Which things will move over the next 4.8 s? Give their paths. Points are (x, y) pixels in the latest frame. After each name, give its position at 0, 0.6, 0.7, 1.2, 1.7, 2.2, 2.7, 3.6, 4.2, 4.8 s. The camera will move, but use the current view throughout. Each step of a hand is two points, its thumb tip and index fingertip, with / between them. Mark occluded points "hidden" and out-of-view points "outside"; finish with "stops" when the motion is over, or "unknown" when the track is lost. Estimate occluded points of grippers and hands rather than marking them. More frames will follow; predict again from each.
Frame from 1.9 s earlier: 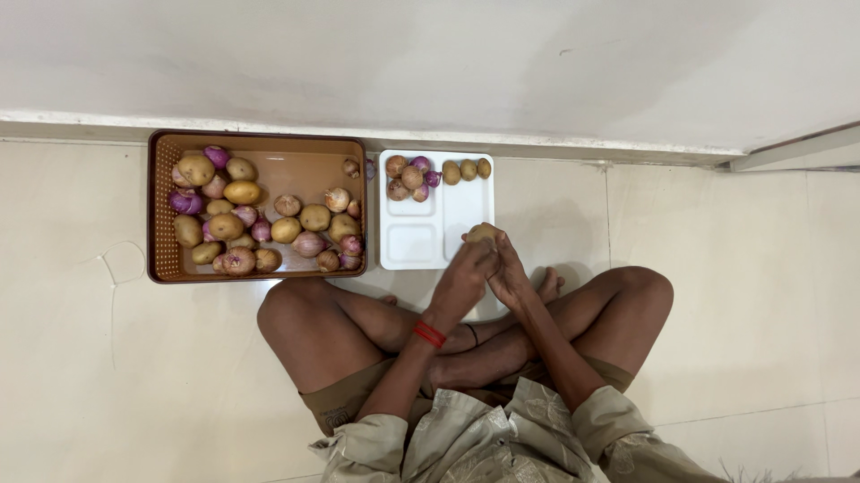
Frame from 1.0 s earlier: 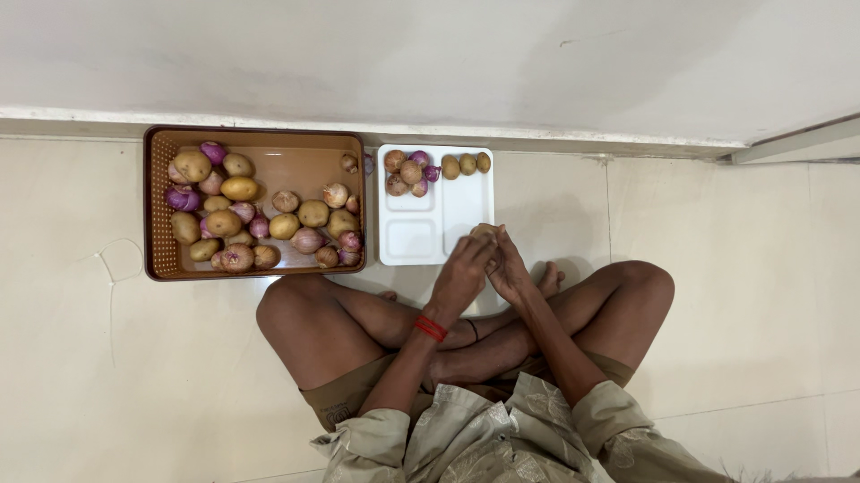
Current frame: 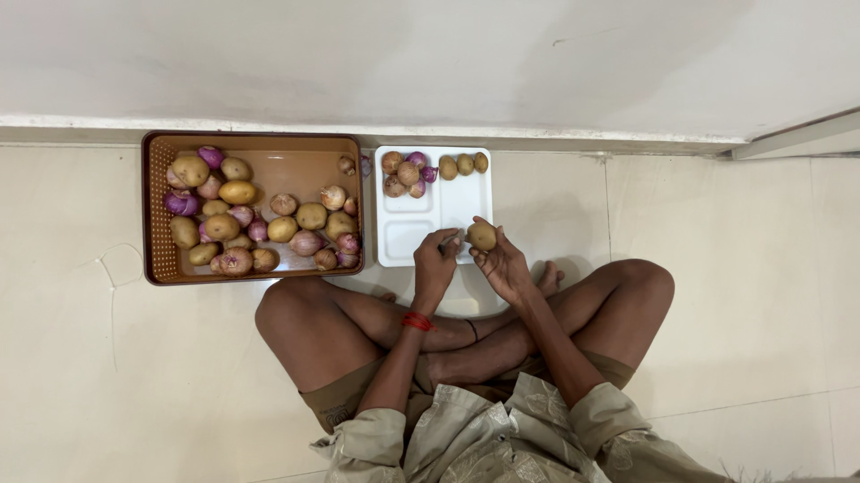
small grey cloth: (454, 243) (473, 238) (469, 241) (477, 236) hidden hidden hidden hidden hidden (475, 254)
left hand: (457, 237)/(455, 229) (473, 253)/(484, 237) (478, 266)/(492, 244) (479, 261)/(492, 237) (474, 253)/(484, 235) (467, 254)/(480, 235) (471, 265)/(486, 245) (472, 255)/(485, 237) (475, 266)/(493, 245) (469, 248)/(481, 227)
right hand: (503, 225)/(475, 221) (494, 228)/(472, 234) (493, 236)/(475, 234) (493, 240)/(480, 227) (490, 232)/(475, 220) (496, 230)/(478, 225) (495, 230)/(478, 227) (493, 240)/(479, 235) (498, 237)/(487, 237) (494, 241)/(481, 239)

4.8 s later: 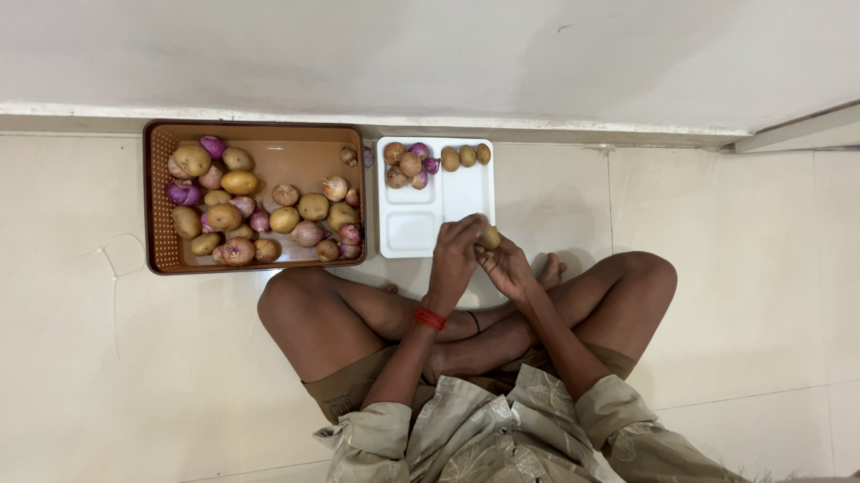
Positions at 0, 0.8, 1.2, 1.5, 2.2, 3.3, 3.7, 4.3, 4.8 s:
small grey cloth: (477, 247) (473, 244) (473, 248) (473, 246) (474, 243) (481, 226) (486, 223) hidden hidden
left hand: (471, 241)/(484, 220) (464, 243)/(479, 226) (464, 248)/(481, 230) (471, 264)/(492, 243) (467, 242)/(476, 229) (484, 256)/(498, 239) (479, 256)/(491, 235) (469, 248)/(478, 227) (479, 250)/(485, 229)
right hand: (496, 234)/(482, 232) (497, 229)/(481, 219) (497, 230)/(481, 223) (499, 227)/(482, 221) (515, 222)/(485, 217) (508, 227)/(482, 221) (506, 225)/(482, 217) (500, 228)/(476, 221) (499, 229)/(476, 221)

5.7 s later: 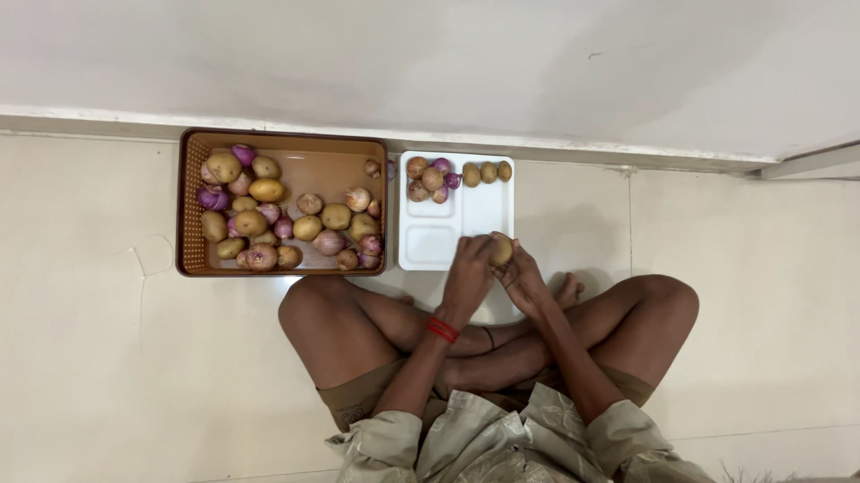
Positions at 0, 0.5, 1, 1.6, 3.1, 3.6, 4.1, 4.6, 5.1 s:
small grey cloth: hidden (502, 240) (504, 242) hidden (485, 252) (476, 250) (469, 244) hidden hidden
left hand: (485, 265)/(498, 244) (494, 267)/(506, 247) (488, 271)/(508, 248) (484, 267)/(499, 242) (481, 260)/(488, 249) (488, 250)/(482, 235) (470, 240)/(465, 233) (484, 264)/(498, 237) (489, 272)/(509, 247)

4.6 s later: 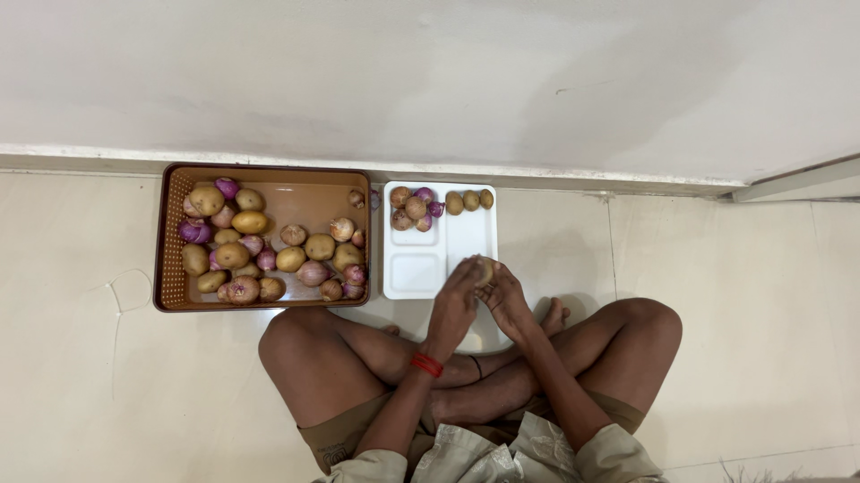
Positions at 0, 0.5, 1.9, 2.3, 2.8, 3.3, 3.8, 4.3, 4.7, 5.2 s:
large brown potato: (481, 271) hidden (482, 263) (477, 256) (463, 226) stops
small grey cloth: hidden hidden (466, 278) (455, 270) (449, 267) (445, 268) stops
small pale brown onion: (293, 235) (293, 235) (293, 235) (293, 235) (293, 235) (293, 235) (293, 235) (293, 235) (293, 235) (288, 218)
left hand: (469, 289)/(482, 263) (475, 298)/(493, 272) (464, 278)/(469, 284) (448, 264)/(449, 262) (443, 261)/(445, 258) (441, 261)/(442, 257) (437, 261)/(441, 259) (447, 274)/(445, 274) (441, 268)/(440, 265) (441, 260)/(446, 270)
right hand: (496, 261)/(478, 258) (504, 263)/(481, 261) (493, 268)/(490, 251) (484, 253)/(476, 240) (463, 232)/(471, 214) (467, 237)/(479, 220) (478, 234)/(480, 223) (374, 228)/(365, 218) (305, 233)/(295, 213) (290, 227)/(282, 206)

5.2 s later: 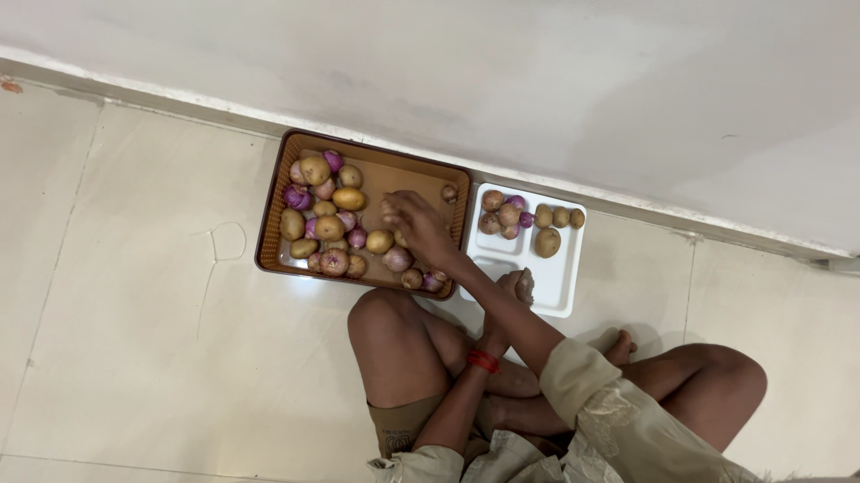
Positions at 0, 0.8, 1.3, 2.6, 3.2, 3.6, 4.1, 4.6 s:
small grey cloth: (524, 286) (537, 290) (540, 294) (537, 301) (537, 302) hidden hidden hidden
small pale brown onion: (390, 208) (545, 297) stops
left hand: (526, 280)/(527, 291) (538, 291)/(542, 279) (542, 294)/(541, 284) (535, 299)/(547, 288) (542, 293)/(546, 284) (540, 310)/(557, 292) (540, 317)/(561, 299) (541, 302)/(560, 288)
right hand: (390, 217)/(385, 195) (560, 302)/(548, 285) (561, 300)/(547, 288) (550, 306)/(545, 286) (562, 300)/(549, 283) (550, 304)/(548, 282) stops

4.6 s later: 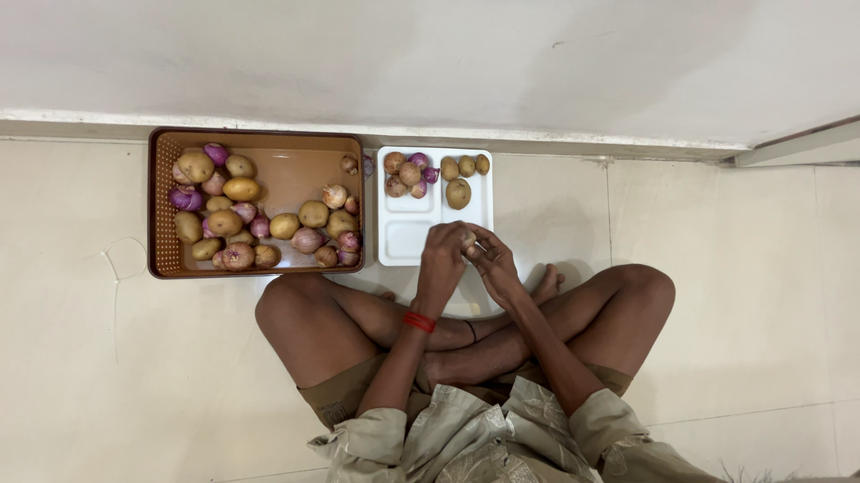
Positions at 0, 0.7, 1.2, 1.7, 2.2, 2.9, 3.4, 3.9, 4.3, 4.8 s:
small grey cloth: hidden hidden hidden hidden hidden hidden hidden hidden (472, 258) (456, 246)
left hand: (456, 247)/(470, 230) (462, 261)/(475, 242) (462, 253)/(471, 233) (463, 252)/(473, 232) (467, 258)/(481, 238) (466, 256)/(476, 235) (467, 262)/(479, 242) (461, 258)/(469, 240) (459, 248)/(463, 239) (454, 244)/(459, 233)
right hand: (469, 249)/(467, 227) (473, 250)/(471, 226) (472, 248)/(466, 227) (485, 232)/(467, 229) (484, 238)/(470, 230) (483, 240)/(469, 230) (479, 244)/(468, 232) (464, 256)/(463, 233) (463, 261)/(466, 230) (475, 246)/(470, 225)

